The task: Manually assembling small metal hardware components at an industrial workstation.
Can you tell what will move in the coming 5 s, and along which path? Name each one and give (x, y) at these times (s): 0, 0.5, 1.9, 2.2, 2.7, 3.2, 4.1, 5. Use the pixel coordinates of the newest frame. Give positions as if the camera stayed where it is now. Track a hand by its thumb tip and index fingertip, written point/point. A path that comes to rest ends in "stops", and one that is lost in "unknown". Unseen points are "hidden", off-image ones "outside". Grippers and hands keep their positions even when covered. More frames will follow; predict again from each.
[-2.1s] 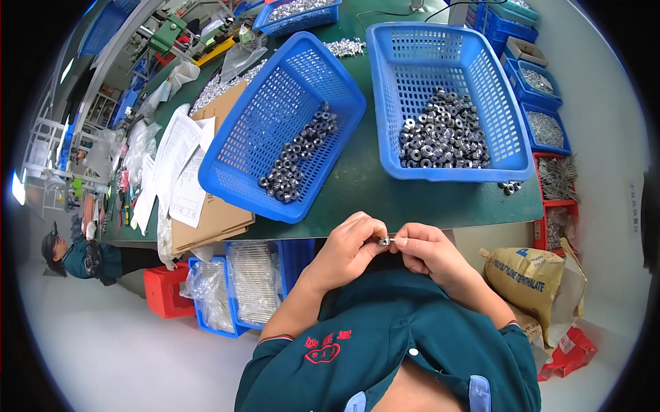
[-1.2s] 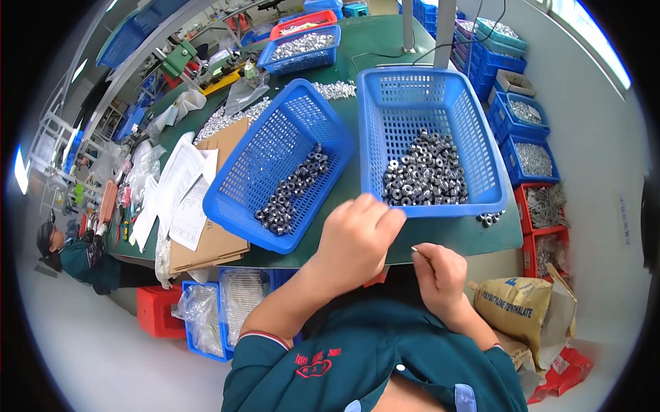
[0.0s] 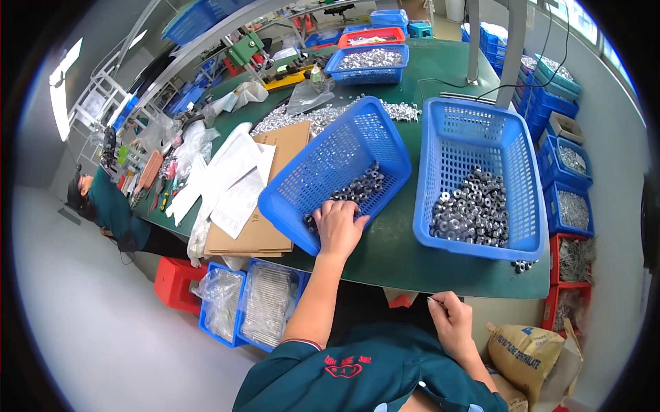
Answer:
thin metal pin tool: (431, 300) (426, 300) (397, 292) (403, 290) (411, 292) (448, 293) (433, 296) (427, 297)
round chrome nut: hidden (371, 232) (390, 287) (392, 287) (405, 291) hidden hidden hidden
left hand: (365, 219)/(355, 211) (375, 238)/(369, 232) (389, 295)/(390, 283) (394, 294)/(391, 285) (399, 291)/(405, 285) (469, 218)/(472, 217) (351, 234)/(340, 227) (369, 250)/(369, 236)
right hand: (431, 302)/(435, 302) (425, 304)/(429, 303) (397, 296)/(398, 303) (410, 291)/(404, 299) (419, 300)/(421, 299) (449, 298)/(450, 298) (432, 300)/(436, 300) (424, 300)/(428, 299)

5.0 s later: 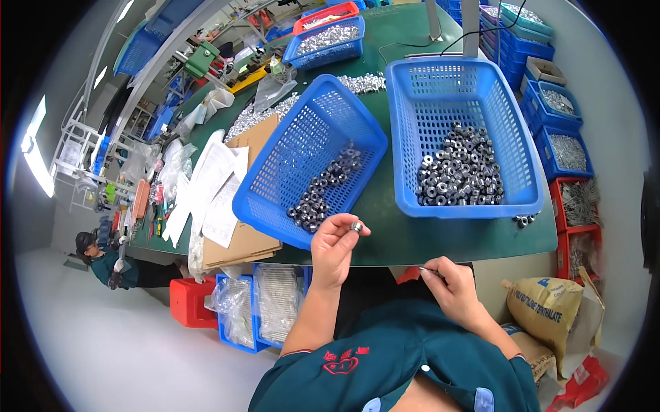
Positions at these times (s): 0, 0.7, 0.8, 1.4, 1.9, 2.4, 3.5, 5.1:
thin metal pin tool: (427, 270) (407, 266) (404, 268) (396, 267) (400, 266) (409, 263) (435, 266) (406, 283)
round chrome nut: (356, 227) (379, 257) (382, 257) (386, 263) (390, 262) (402, 262) hidden hidden
left hand: (355, 232)/(353, 218) (373, 260)/(381, 253) (376, 263)/(383, 256) (384, 268)/(386, 259) (391, 270)/(390, 258) (395, 264)/(400, 257) (339, 212)/(341, 210) (397, 286)/(398, 279)
right hand: (424, 273)/(428, 271) (405, 269)/(408, 267) (401, 270)/(405, 270) (398, 271)/(402, 272) (406, 265)/(404, 278) (419, 270)/(417, 269) (437, 270)/(439, 268) (413, 285)/(418, 289)

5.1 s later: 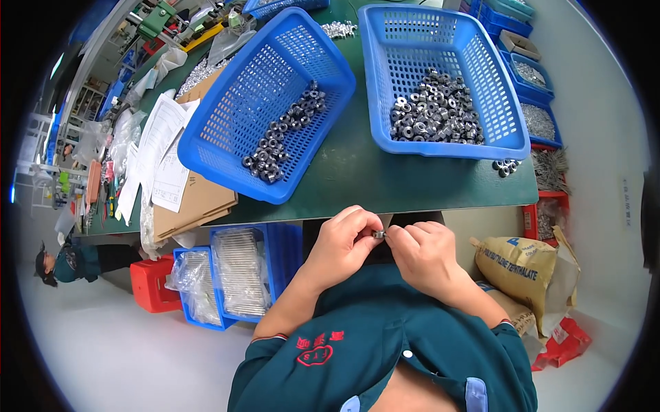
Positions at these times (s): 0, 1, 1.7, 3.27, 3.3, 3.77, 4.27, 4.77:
thin metal pin tool: (386, 235) (386, 242) (422, 226) (408, 233) (407, 233) (404, 234) (404, 233) (408, 228)
left hand: (375, 239)/(376, 230) (372, 246)/(374, 236) (428, 122)/(431, 119) (297, 164)/(292, 140) (296, 165)/(289, 141) (290, 154)/(281, 147) (299, 148)/(292, 140) (340, 184)/(337, 165)
right hand: (393, 237)/(400, 240) (389, 249)/(392, 246) (423, 230)/(425, 229) (405, 236)/(410, 233) (405, 235)/(410, 233) (402, 238)/(407, 235) (402, 236)/(407, 234) (405, 232)/(409, 227)

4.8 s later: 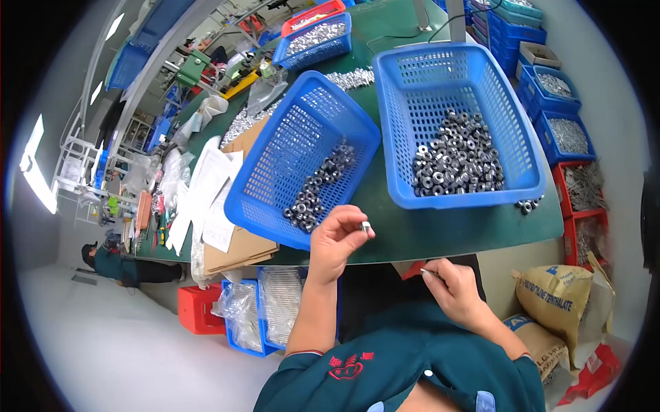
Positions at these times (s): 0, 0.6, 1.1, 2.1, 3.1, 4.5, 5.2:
thin metal pin tool: (428, 272) (400, 286) (405, 279) (413, 278) (415, 279) (443, 263) (438, 263)
round chrome nut: (366, 227) (392, 285) (396, 282) (395, 275) (402, 275) hidden hidden
left hand: (364, 235)/(361, 218) (394, 297)/(393, 280) (396, 291)/(396, 278) (398, 285)/(388, 271) (398, 276)/(405, 247) (350, 197)/(346, 190) (345, 206)/(344, 202)
right hand: (425, 275)/(428, 271) (409, 288)/(412, 288) (405, 283)/(412, 282) (412, 279)/(419, 279) (414, 281)/(423, 282) (445, 267)/(447, 267) (438, 266)/(441, 267)

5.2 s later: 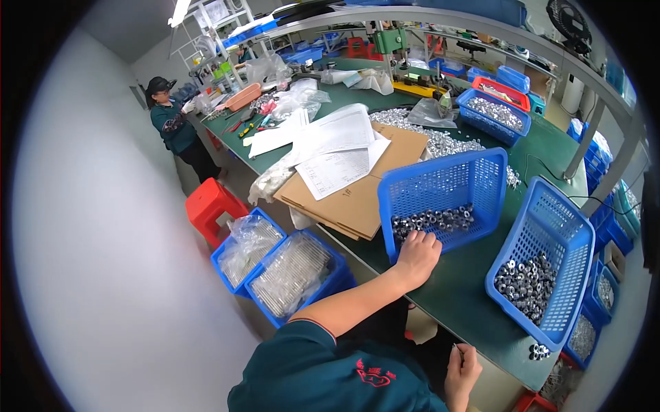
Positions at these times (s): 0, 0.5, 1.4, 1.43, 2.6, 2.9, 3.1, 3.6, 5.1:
thin metal pin tool: (457, 347) (453, 350) (449, 342) (448, 342) (448, 340) (445, 340) (438, 337) (491, 343) (454, 347)
round chrome nut: hidden hidden (432, 312) (432, 313) (435, 322) (437, 331) (435, 333) hidden hidden
left hand: (431, 253)/(433, 250) (435, 261)/(441, 253) (424, 312)/(434, 304) (424, 312)/(433, 305) (429, 325)/(437, 316) (431, 330)/(438, 320) (430, 334)/(438, 326) (503, 313)/(510, 311) (443, 272)/(446, 260)
right hand: (456, 349)/(456, 351) (451, 352)/(453, 352) (443, 344)/(450, 342) (443, 344)/(450, 342) (443, 340)/(445, 341) (442, 340)/(446, 343) (442, 346)/(445, 344) (488, 345)/(482, 346) (455, 348)/(450, 348)

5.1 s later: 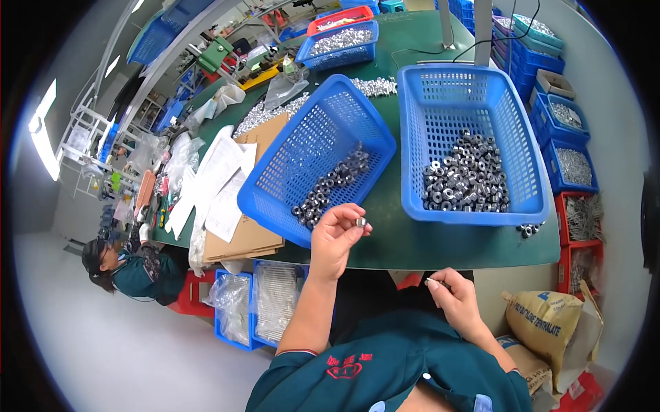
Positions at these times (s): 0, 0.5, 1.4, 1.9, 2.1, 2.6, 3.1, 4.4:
thin metal pin tool: (430, 281) (419, 281) (401, 283) (404, 277) (418, 275) (406, 280) (446, 258) (442, 279)
round chrome nut: (361, 221) (378, 260) (394, 280) (396, 275) (389, 271) (397, 277) (437, 251) hidden
left hand: (360, 227)/(355, 215) (372, 263)/(376, 251) (389, 282)/(393, 270) (393, 277)/(398, 265) (386, 273)/(392, 263) (389, 278)/(390, 268) (429, 249)/(431, 244) (334, 223)/(334, 219)
right hand: (431, 282)/(428, 284) (413, 285)/(416, 282) (410, 286)/(412, 286) (407, 281)/(405, 287) (412, 278)/(416, 277) (406, 282)/(414, 285) (449, 258)/(442, 268) (442, 279)/(438, 285)

